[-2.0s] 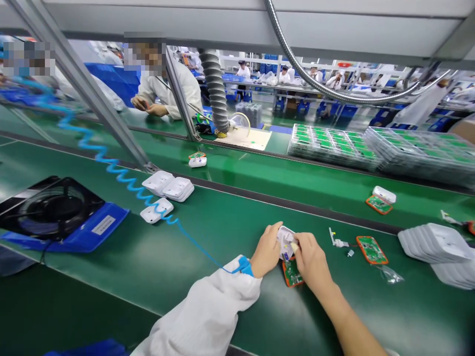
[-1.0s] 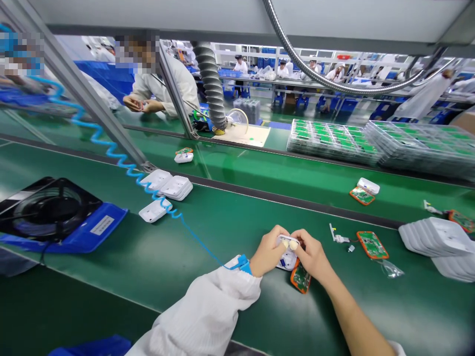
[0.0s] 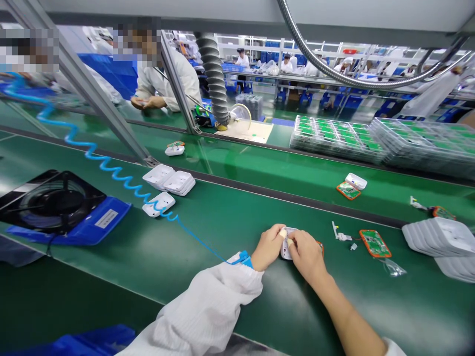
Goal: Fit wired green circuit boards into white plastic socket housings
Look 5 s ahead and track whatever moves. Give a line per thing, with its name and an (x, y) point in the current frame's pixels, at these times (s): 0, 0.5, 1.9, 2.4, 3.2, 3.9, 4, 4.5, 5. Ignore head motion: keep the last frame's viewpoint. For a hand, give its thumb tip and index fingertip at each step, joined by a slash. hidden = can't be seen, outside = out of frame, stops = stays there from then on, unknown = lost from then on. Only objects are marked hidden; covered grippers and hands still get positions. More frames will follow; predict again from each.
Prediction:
white plastic socket housing: (288, 244) (287, 244) (280, 243) (252, 159) stops
wired green circuit board with orange rim: (319, 249) (315, 250) (303, 273) (238, 155) stops
wired green circuit board with orange rim: (375, 243) (375, 243) (375, 243) (375, 243) (296, 246) (275, 273) (275, 273) (275, 275) (273, 270)
left hand: (285, 231)/(289, 229) (285, 232)/(289, 229) (281, 228)/(289, 222) (260, 211)/(263, 207) (270, 221)/(275, 218) (270, 223)/(276, 219) (269, 221)/(275, 220) (275, 237)/(274, 238) (280, 243)/(284, 242)
right hand: (293, 242)/(290, 244) (291, 243)/(287, 245) (289, 248)/(289, 241) (303, 191)/(305, 183) (300, 265)/(298, 259) (315, 221)/(311, 216) (308, 226)/(303, 221) (305, 236)/(301, 233) (301, 240)/(298, 241)

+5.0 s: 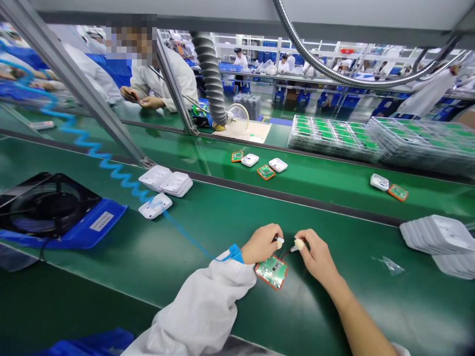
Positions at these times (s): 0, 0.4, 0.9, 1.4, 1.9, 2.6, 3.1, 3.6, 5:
wired green circuit board with orange rim: (272, 271) (275, 264) (276, 265) (274, 268) (269, 262) (279, 265) (284, 280) (300, 271) (313, 245)
white plastic socket housing: (155, 206) (155, 206) (155, 206) (155, 206) (155, 206) (157, 204) (237, 218) (286, 242) (284, 243)
left hand: (278, 244)/(283, 242) (289, 241)/(285, 237) (289, 244)/(289, 242) (285, 245)/(287, 245) (276, 230)/(277, 226) (147, 204)/(147, 201) (225, 219)/(231, 209) (279, 242)/(286, 226) (278, 231)/(283, 228)
right hand: (299, 240)/(296, 241) (300, 244)/(295, 245) (301, 244)/(294, 245) (297, 245)/(293, 249) (296, 233)/(297, 227) (289, 236)/(290, 236) (284, 246)/(277, 241) (298, 239)/(289, 235) (287, 242)/(284, 244)

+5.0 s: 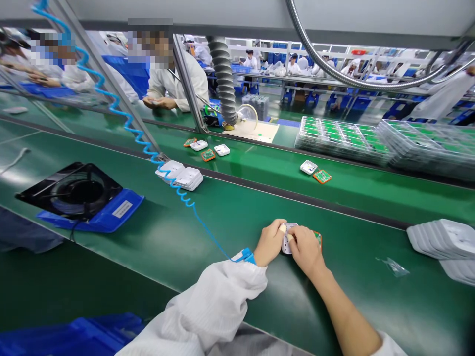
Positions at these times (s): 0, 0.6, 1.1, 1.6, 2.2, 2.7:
wired green circuit board with orange rim: (317, 240) (317, 245) (317, 243) (317, 243) (305, 231) (304, 232)

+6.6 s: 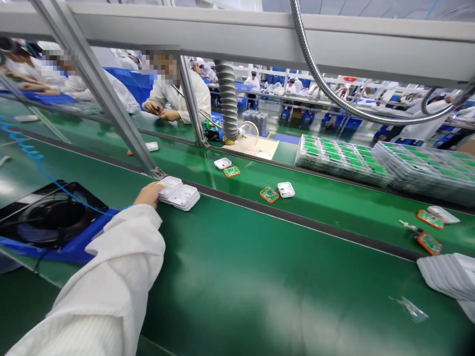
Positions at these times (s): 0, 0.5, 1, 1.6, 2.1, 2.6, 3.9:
stack of white socket housings: (168, 188) (202, 204) stops
stack of white socket housings: (185, 197) (218, 210) (225, 212) stops
wired green circuit board with orange rim: (429, 243) (429, 243) (429, 243) (390, 230) (379, 212) (306, 321) (304, 314)
left hand: (166, 181)/(166, 184) (198, 200)/(198, 197) (271, 253)/(275, 240) (299, 293)/(309, 288) (299, 290)/(309, 285) (282, 261)/(289, 260) (303, 282)/(307, 281)

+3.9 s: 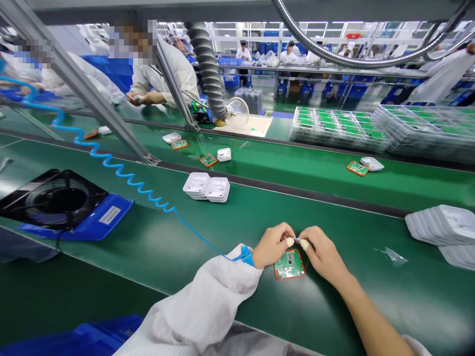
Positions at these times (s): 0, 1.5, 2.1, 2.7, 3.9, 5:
wired green circuit board with orange rim: (289, 264) (301, 256) (303, 262) (304, 264) (314, 246) (311, 242)
white plastic socket housing: hidden (230, 193) (275, 231) (288, 239) (281, 239) (280, 241)
left hand: (290, 241)/(294, 240) (244, 202)/(243, 203) (272, 216)/(272, 218) (286, 226)/(290, 218) (281, 224)/(283, 225) (282, 226)/(284, 225)
right hand: (305, 241)/(300, 243) (306, 228)/(306, 229) (304, 230)/(300, 227) (306, 234)/(295, 226) (290, 236)/(287, 238) (290, 235)/(288, 238)

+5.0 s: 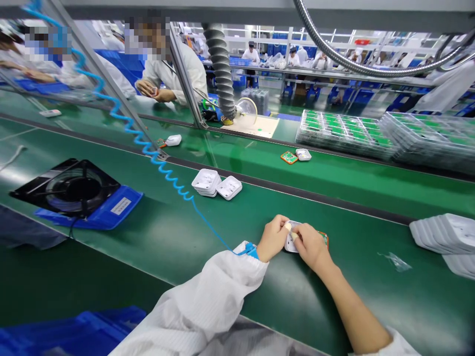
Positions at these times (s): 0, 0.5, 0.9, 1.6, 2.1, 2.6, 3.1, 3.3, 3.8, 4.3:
wired green circuit board with orange rim: (323, 240) (322, 239) (321, 242) (310, 235) (309, 272) (309, 155) stops
white plastic socket housing: (292, 237) (293, 236) (292, 236) (299, 235) (295, 237) (334, 153) stops
left hand: (288, 226)/(291, 224) (290, 226)/(292, 224) (288, 226)/(291, 225) (288, 225)/(294, 220) (288, 224)/(298, 222) (251, 198)/(253, 192) (241, 192)/(237, 180) (238, 188)/(230, 173) (241, 189)/(233, 179) (200, 180)/(196, 176)
right hand: (297, 235)/(294, 237) (298, 235)/(295, 237) (295, 236)/(292, 239) (295, 237)/(301, 228) (293, 240)/(291, 229) (329, 182)/(335, 176) (301, 225)/(297, 220) stops

